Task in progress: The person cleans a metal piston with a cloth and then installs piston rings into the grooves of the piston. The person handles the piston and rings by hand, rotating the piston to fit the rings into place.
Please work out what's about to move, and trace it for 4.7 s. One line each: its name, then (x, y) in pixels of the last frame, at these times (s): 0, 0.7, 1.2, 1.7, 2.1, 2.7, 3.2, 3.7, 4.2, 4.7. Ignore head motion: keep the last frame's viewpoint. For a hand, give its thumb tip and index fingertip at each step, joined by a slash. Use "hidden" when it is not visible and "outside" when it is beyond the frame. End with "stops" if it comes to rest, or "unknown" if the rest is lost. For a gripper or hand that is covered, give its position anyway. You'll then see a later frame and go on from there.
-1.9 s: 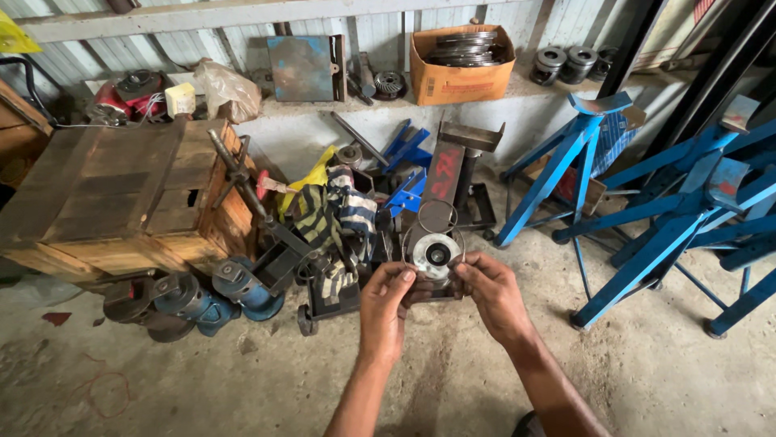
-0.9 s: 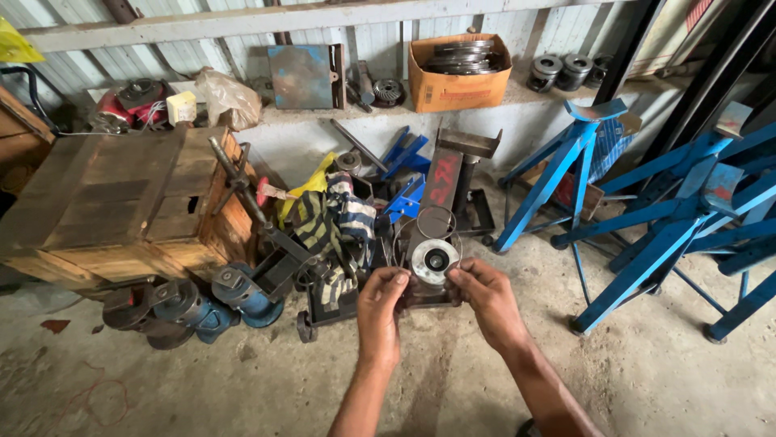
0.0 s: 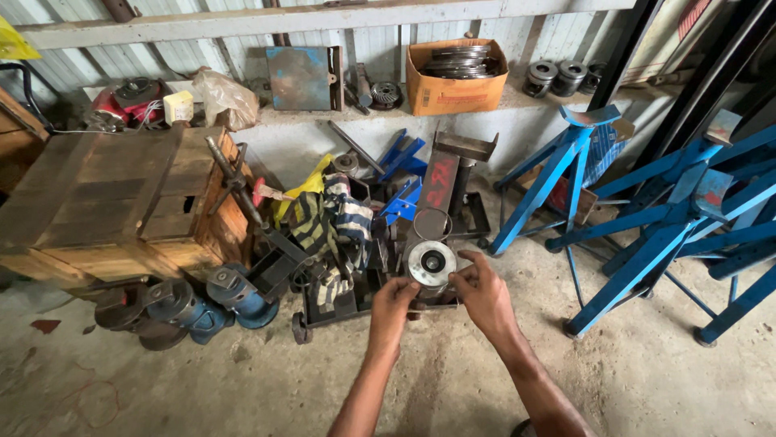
left hand: (413, 284)/(418, 287) (415, 286)/(419, 293) (415, 287)/(420, 294) (421, 291)/(426, 297) (421, 290)/(423, 297) (418, 290)/(409, 271) (422, 295)/(407, 270) (426, 295)/(403, 267) stops

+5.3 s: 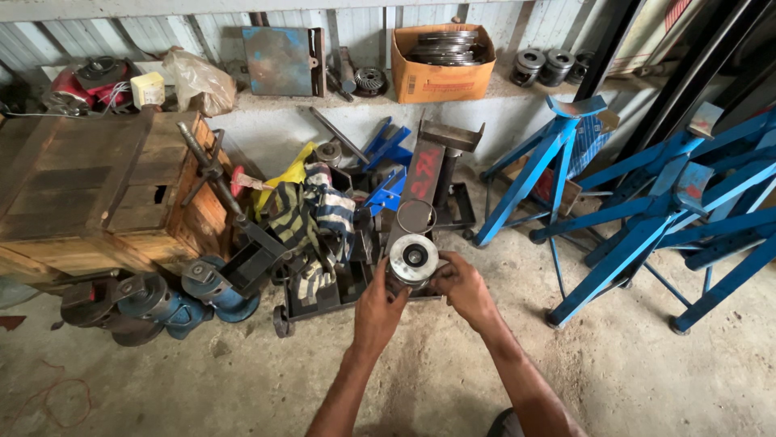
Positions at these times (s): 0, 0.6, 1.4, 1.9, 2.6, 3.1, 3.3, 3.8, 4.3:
left hand: (409, 290)/(387, 255) (415, 289)/(387, 258) (404, 287)/(387, 256) (407, 289)/(381, 246) (412, 291)/(384, 246) (412, 291)/(383, 248) (411, 290)/(382, 247) (409, 289)/(381, 247) (320, 268)/(313, 258)
right hand: (435, 282)/(434, 255) (428, 282)/(438, 259) (433, 280)/(435, 255) (428, 288)/(445, 234) (420, 288)/(435, 231) stops

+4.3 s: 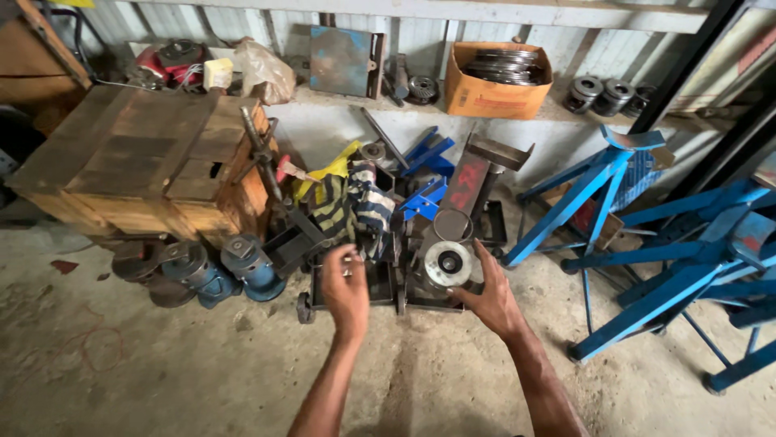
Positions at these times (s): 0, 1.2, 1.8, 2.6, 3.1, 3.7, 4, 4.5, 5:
thin dark piston ring: hidden (328, 255) (334, 251) (392, 260) (442, 256) (451, 277) (445, 266) (488, 259) (496, 258)
left hand: (358, 259)/(353, 248) (326, 265)/(315, 263) (324, 256)/(322, 255) (407, 272)/(403, 273) (431, 284)/(431, 282) (426, 275)/(424, 258) (422, 274)/(422, 264) (458, 288)/(418, 246) (469, 285)/(424, 238)
right hand: (452, 292)/(479, 239) (465, 269)/(469, 251) (474, 265)/(476, 251) (465, 274)/(478, 250) (472, 277)/(466, 272) (486, 275)/(476, 272) (472, 284)/(460, 276) (499, 268)/(492, 257) (494, 273)/(492, 262)

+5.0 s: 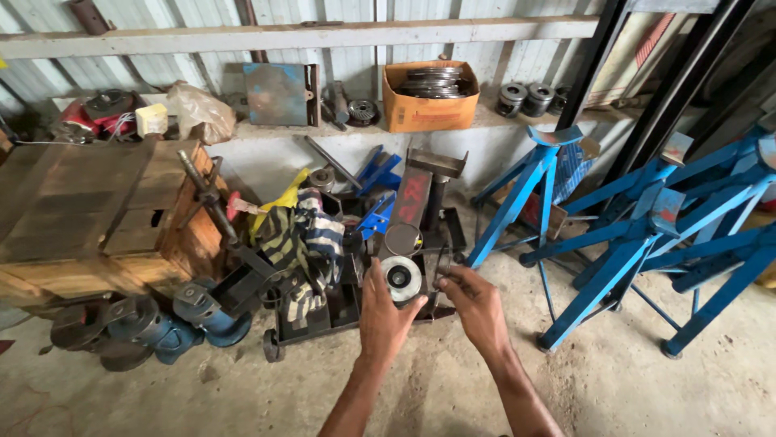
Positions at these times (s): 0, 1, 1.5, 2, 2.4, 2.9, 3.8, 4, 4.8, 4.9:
metal piston: (399, 280) (380, 277) (385, 285) (395, 297) (408, 279) (410, 273) (402, 286) stops
thin dark piston ring: (444, 267) (419, 272) (404, 275) (416, 279) (428, 258) (425, 255) (408, 273) (410, 273) (405, 275) (406, 279)
left hand: (424, 298)/(374, 258) (354, 288)/(366, 276) (350, 296)/(375, 287) (365, 299)/(400, 289) (381, 290)/(399, 292) (397, 298)/(398, 289) (391, 285)/(387, 291) (392, 285)/(384, 281) (388, 275)/(379, 275) (388, 274)/(380, 277)
right hand: (444, 283)/(442, 272) (419, 299)/(418, 284) (400, 316)/(401, 292) (405, 311)/(409, 293) (426, 272)/(429, 262) (418, 282)/(418, 272) (423, 281)/(427, 265) (430, 276)/(433, 261) (426, 268)/(428, 264) (424, 267)/(426, 264)

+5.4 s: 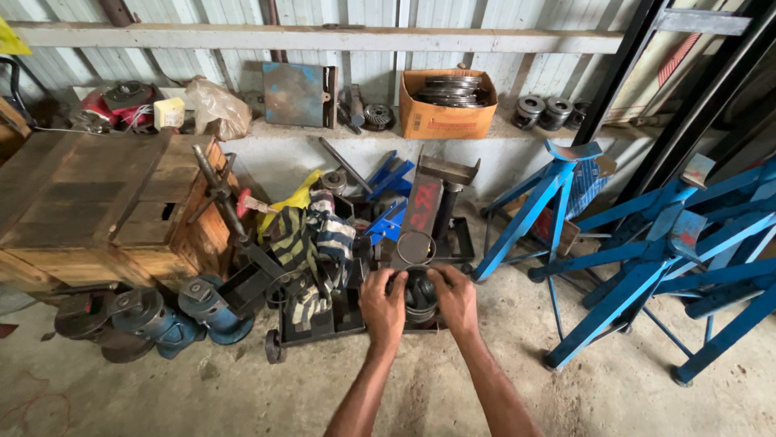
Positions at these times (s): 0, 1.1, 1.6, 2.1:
left hand: (406, 273)/(394, 274) (393, 267)/(401, 271) stops

